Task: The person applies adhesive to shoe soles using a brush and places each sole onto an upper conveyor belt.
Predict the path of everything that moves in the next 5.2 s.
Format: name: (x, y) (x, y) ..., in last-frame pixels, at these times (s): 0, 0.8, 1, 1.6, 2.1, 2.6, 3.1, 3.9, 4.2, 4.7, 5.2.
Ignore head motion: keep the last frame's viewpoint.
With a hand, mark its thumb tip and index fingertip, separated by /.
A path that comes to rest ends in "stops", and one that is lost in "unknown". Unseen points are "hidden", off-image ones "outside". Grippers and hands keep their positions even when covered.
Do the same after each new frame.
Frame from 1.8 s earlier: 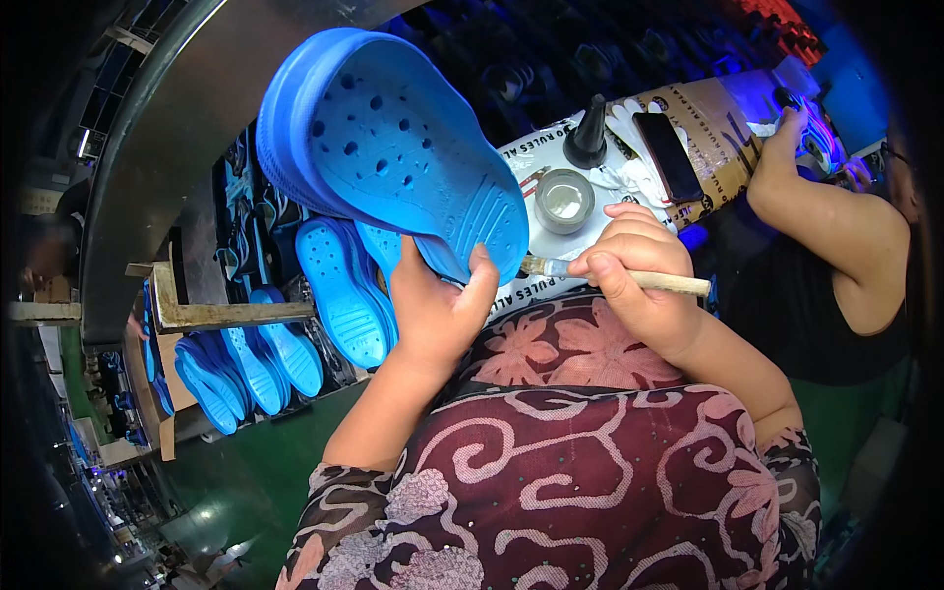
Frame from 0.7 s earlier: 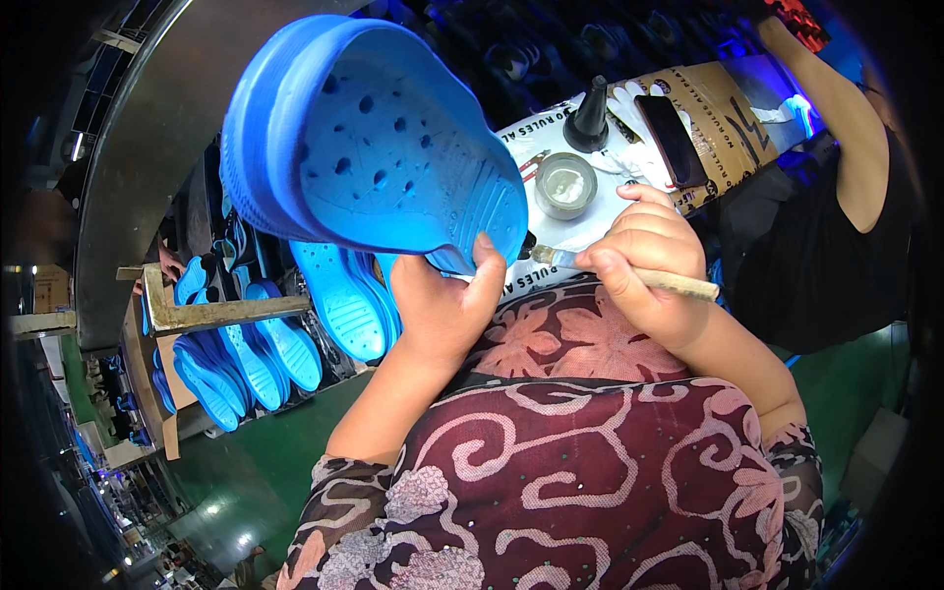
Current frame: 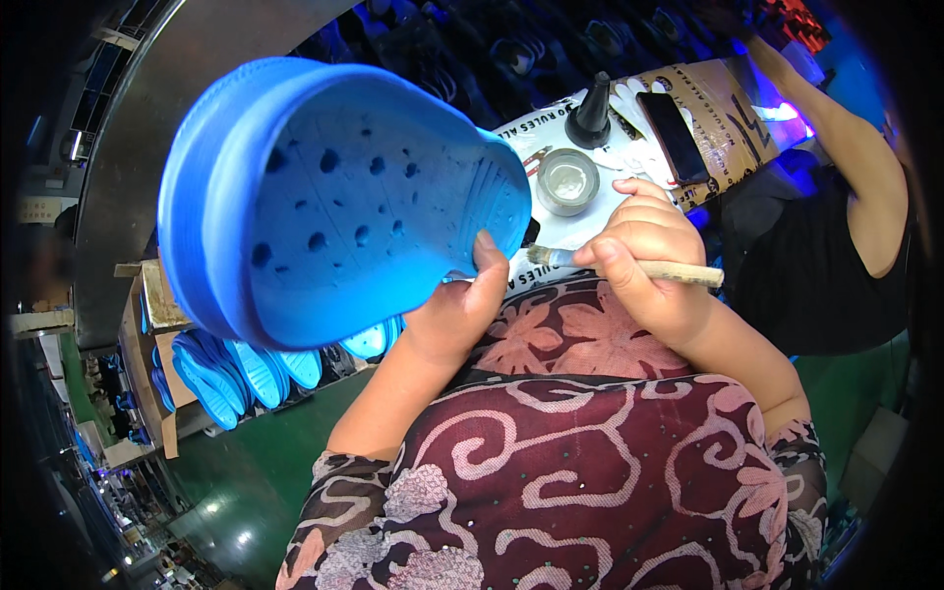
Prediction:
wooden-handled glue brush: (624, 265) (637, 249) (662, 243) (699, 202) (732, 222) (762, 235) (732, 226) (684, 214) (680, 229) (651, 248) (654, 247)
blue shoe sole: (354, 204) (401, 138) (403, 137) (472, 199) (581, 189) hidden hidden hidden hidden hidden hidden
blue shoe sole: (364, 341) (364, 341) (364, 341) (364, 341) (364, 341) (364, 341) (364, 341) (285, 276) (406, 153) (448, 116) (433, 125)
left hand: (491, 234)/(477, 208) (483, 226)/(445, 188) (486, 228)/(440, 186) (484, 222)/(485, 214) (534, 298)/(543, 237) unknown
right hand: (594, 251)/(596, 261) (603, 229)/(608, 243) (639, 215)/(632, 233) (739, 177)/(683, 186) (747, 196)/(702, 203) (769, 211)/(744, 217) (743, 204)/(714, 216) (700, 180)/(673, 211) (680, 200)/(651, 227) (625, 227)/(626, 244) (621, 227)/(629, 237)

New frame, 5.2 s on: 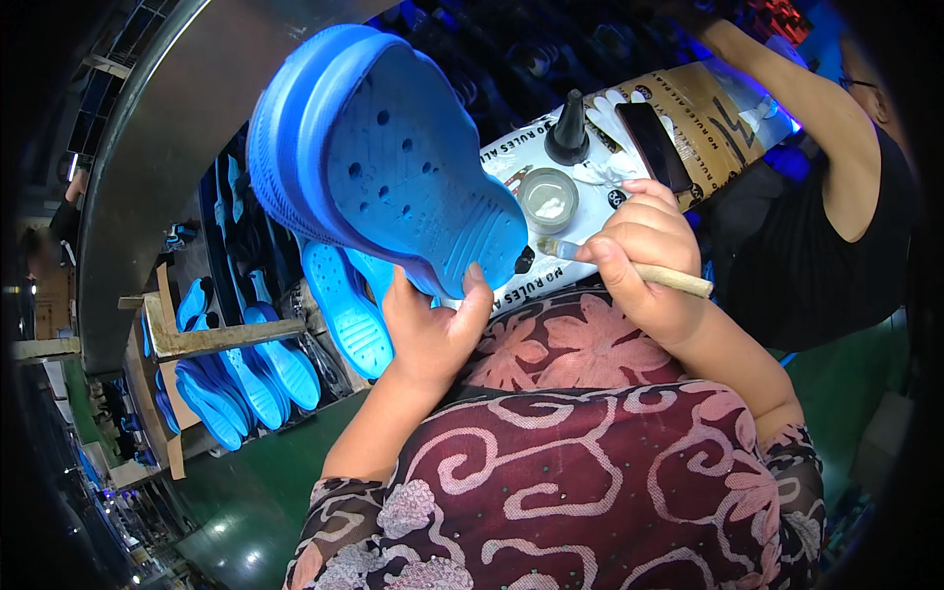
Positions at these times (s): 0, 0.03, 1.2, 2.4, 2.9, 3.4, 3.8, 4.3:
wooden-handled glue brush: (624, 267) (627, 266) (619, 267) (660, 269) (743, 255) (727, 236) (690, 230) (633, 205)
blue shoe sole: (395, 170) (395, 171) (386, 172) (373, 189) hidden hidden hidden hidden
blue shoe sole: (345, 307) (345, 307) (345, 307) (345, 307) (343, 291) (342, 284) (341, 281) (336, 292)
left hand: (476, 271)/(442, 236) (476, 270)/(442, 236) (484, 267)/(456, 238) (489, 269)/(487, 243) (780, 123)/(725, 71) outside (340, 309)/(317, 290) (378, 313)/(366, 306)
right hand: (589, 250)/(598, 259) (590, 252)/(599, 259) (591, 244)/(595, 264) (653, 234)/(640, 264) (744, 224)/(718, 245) (734, 211)/(710, 232) (699, 194)/(675, 232) (620, 182)/(609, 203)

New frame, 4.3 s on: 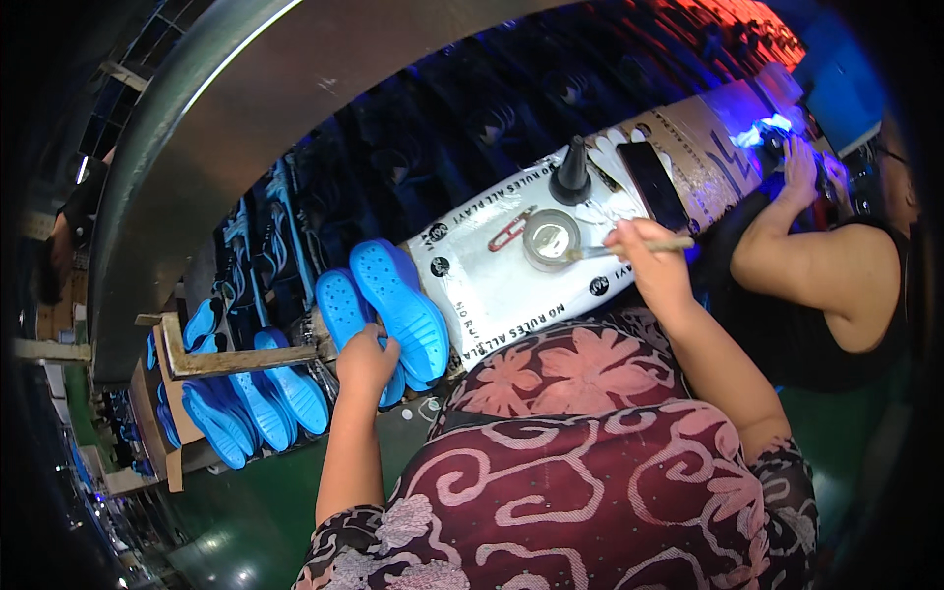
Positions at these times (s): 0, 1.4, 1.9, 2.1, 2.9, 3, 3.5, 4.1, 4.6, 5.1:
wooden-handled glue brush: (631, 248) (640, 262) (603, 320) (600, 317) (596, 324) (603, 321) (594, 324) (617, 310) (623, 307) (674, 256)
blue shoe sole: (351, 322) (396, 271) (398, 241) (392, 236) (390, 244) (389, 250) (382, 287) (407, 250) (407, 249) (399, 246)
left hand: (391, 343)/(379, 336) (450, 323)/(424, 287) (490, 323)/(464, 292) (489, 320)/(458, 289) (488, 318)/(465, 294) (492, 318)/(474, 297) (490, 326)/(470, 296) (494, 314)/(452, 276) (491, 313)/(457, 279) (479, 304)/(431, 263)
right hand: (620, 226)/(609, 246) (647, 226)/(624, 256) (572, 306)/(582, 318) (567, 306)/(582, 314) (560, 316)/(583, 322) (568, 310)/(588, 317) (563, 313)/(578, 320) (589, 287)/(596, 308) (595, 284)/(599, 306) (691, 241)/(664, 237)

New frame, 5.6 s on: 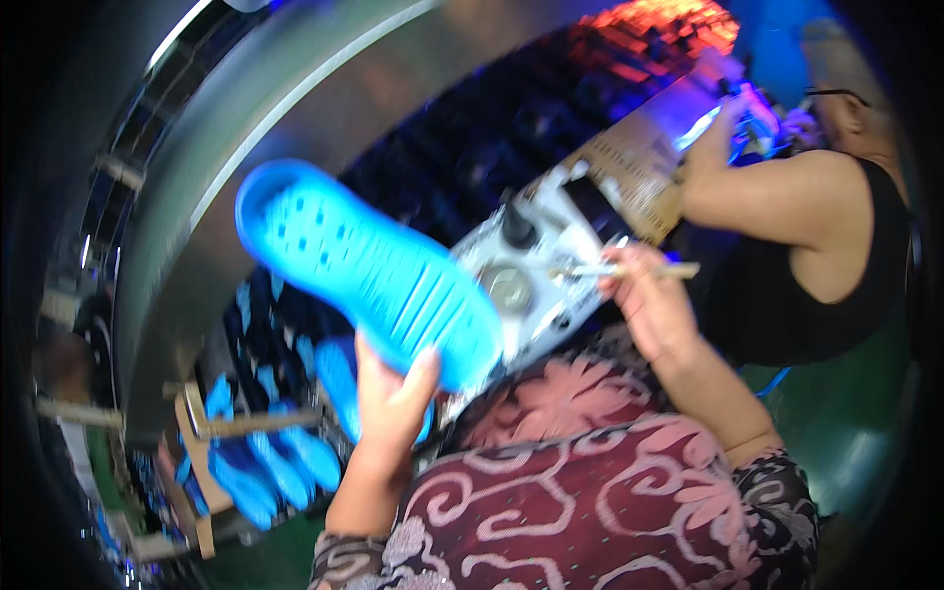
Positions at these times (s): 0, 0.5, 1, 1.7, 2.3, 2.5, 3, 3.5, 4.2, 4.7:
wooden-handled glue brush: (624, 270) (677, 269) (654, 269) (579, 287) (536, 341) (533, 345) (538, 340) (527, 361) stops
blue shoe sole: (338, 383) (338, 383) (338, 383) (338, 383) (331, 330) (331, 315) (337, 319) (339, 320) (331, 360) (324, 334)
left hand: (431, 348)/(388, 300) outside (402, 261)/(397, 269) (346, 422)/(339, 421) (416, 373)/(390, 352) (427, 367)/(400, 342) (432, 374)/(406, 351) (435, 374)/(409, 352) (438, 369)/(425, 349) (438, 373)/(418, 354)
right hand: (631, 254)/(614, 251) (679, 252)/(659, 261) (656, 252)/(638, 264) (582, 269)/(566, 279) (514, 338)/(512, 347) (508, 344)/(512, 344) (510, 338)/(517, 341) (496, 365)/(504, 365) (503, 358)/(506, 360) (507, 348)/(511, 358)

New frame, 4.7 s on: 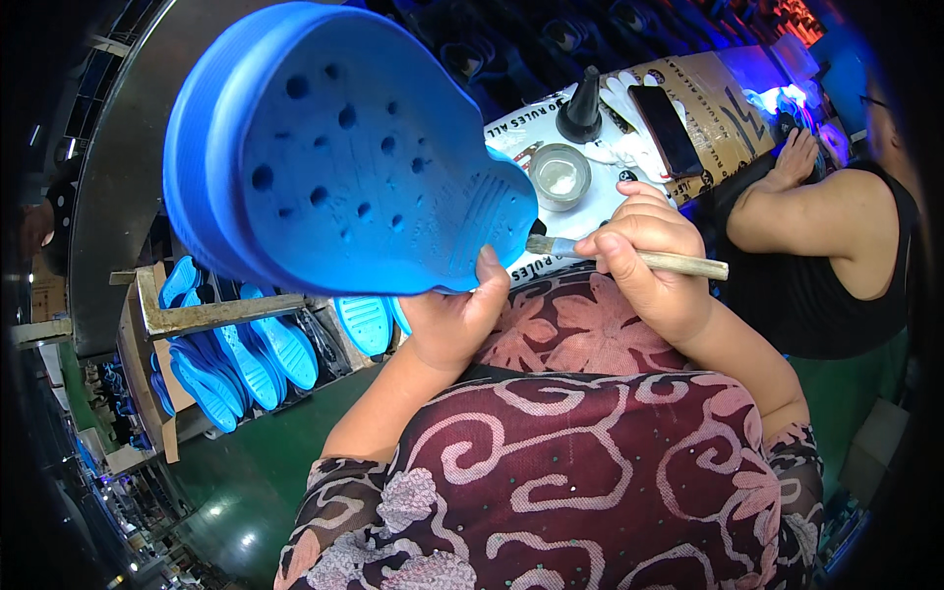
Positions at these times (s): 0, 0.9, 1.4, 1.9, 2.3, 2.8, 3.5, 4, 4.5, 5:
wooden-handled glue brush: (627, 257) (652, 246) (638, 253) (641, 265) (665, 254) (724, 238) (743, 232) (706, 210) (621, 173) (621, 165)
blue shoe sole: (354, 162) (374, 150) (379, 143) (361, 179) (362, 167) (635, 90) hidden hidden hidden hidden
blue shoe sole: (400, 314) (400, 314) (400, 314) (400, 314) (400, 314) (400, 314) (400, 314) (400, 314) (403, 243) (402, 225)
left hand: (490, 254)/(471, 224) (495, 256)/(475, 228) (495, 254)/(477, 228) (499, 259)/(491, 234) (499, 254)/(491, 229) (566, 288)/(552, 168) outside/(757, 9) (392, 283)/(373, 262) (386, 286)/(378, 268) (398, 289)/(405, 276)
right hand: (606, 238)/(598, 252) (619, 223)/(615, 241) (611, 235)/(608, 247) (616, 246)/(612, 259) (653, 217)/(635, 247) (721, 202)/(694, 224) (745, 209)/(724, 223) (709, 182)/(684, 203) (591, 159)/(593, 170) (600, 149)/(599, 167)

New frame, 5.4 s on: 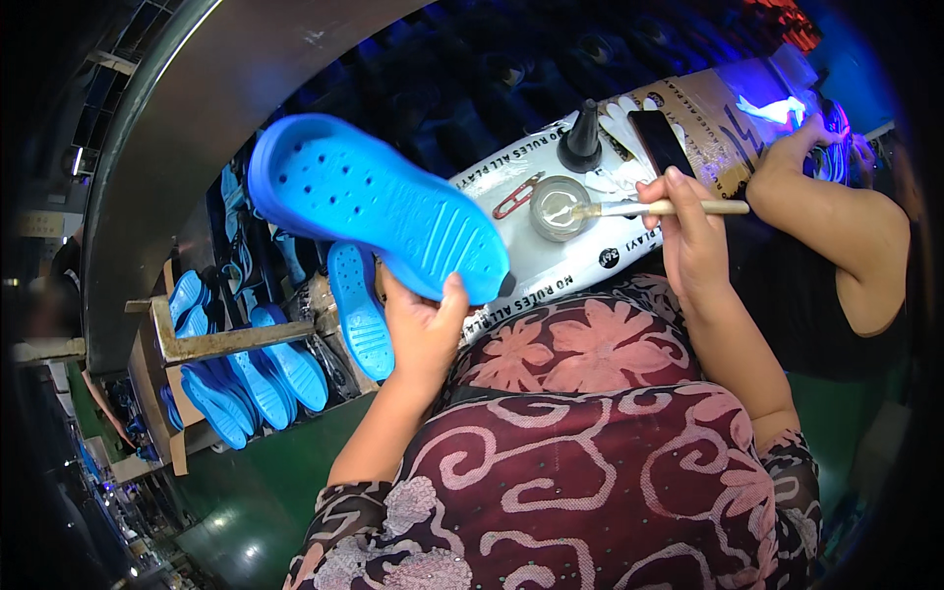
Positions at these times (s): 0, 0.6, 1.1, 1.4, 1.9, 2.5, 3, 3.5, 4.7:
wooden-handled glue brush: (661, 208) (623, 277) (619, 276) (622, 285) (619, 284) (632, 276) (622, 271) (624, 291) (740, 245)
blue shoe sole: (378, 206) (398, 162) (397, 164) (393, 171) (376, 178) (387, 175) (398, 169) (392, 170) hidden
left hand: (451, 275)/(407, 239) (493, 260)/(440, 215) (491, 265)/(439, 220) (491, 266)/(437, 223) (488, 260)/(428, 217) (482, 261)/(433, 220) (486, 261)/(438, 217) (490, 269)/(437, 221) unknown
right hand: (673, 173)/(643, 201) (596, 262)/(597, 273) (599, 253)/(595, 271) (593, 267)/(594, 277) (596, 264)/(593, 279) (604, 256)/(605, 275) (594, 251)/(599, 272) (596, 278)/(604, 283) (743, 222)/(722, 239)

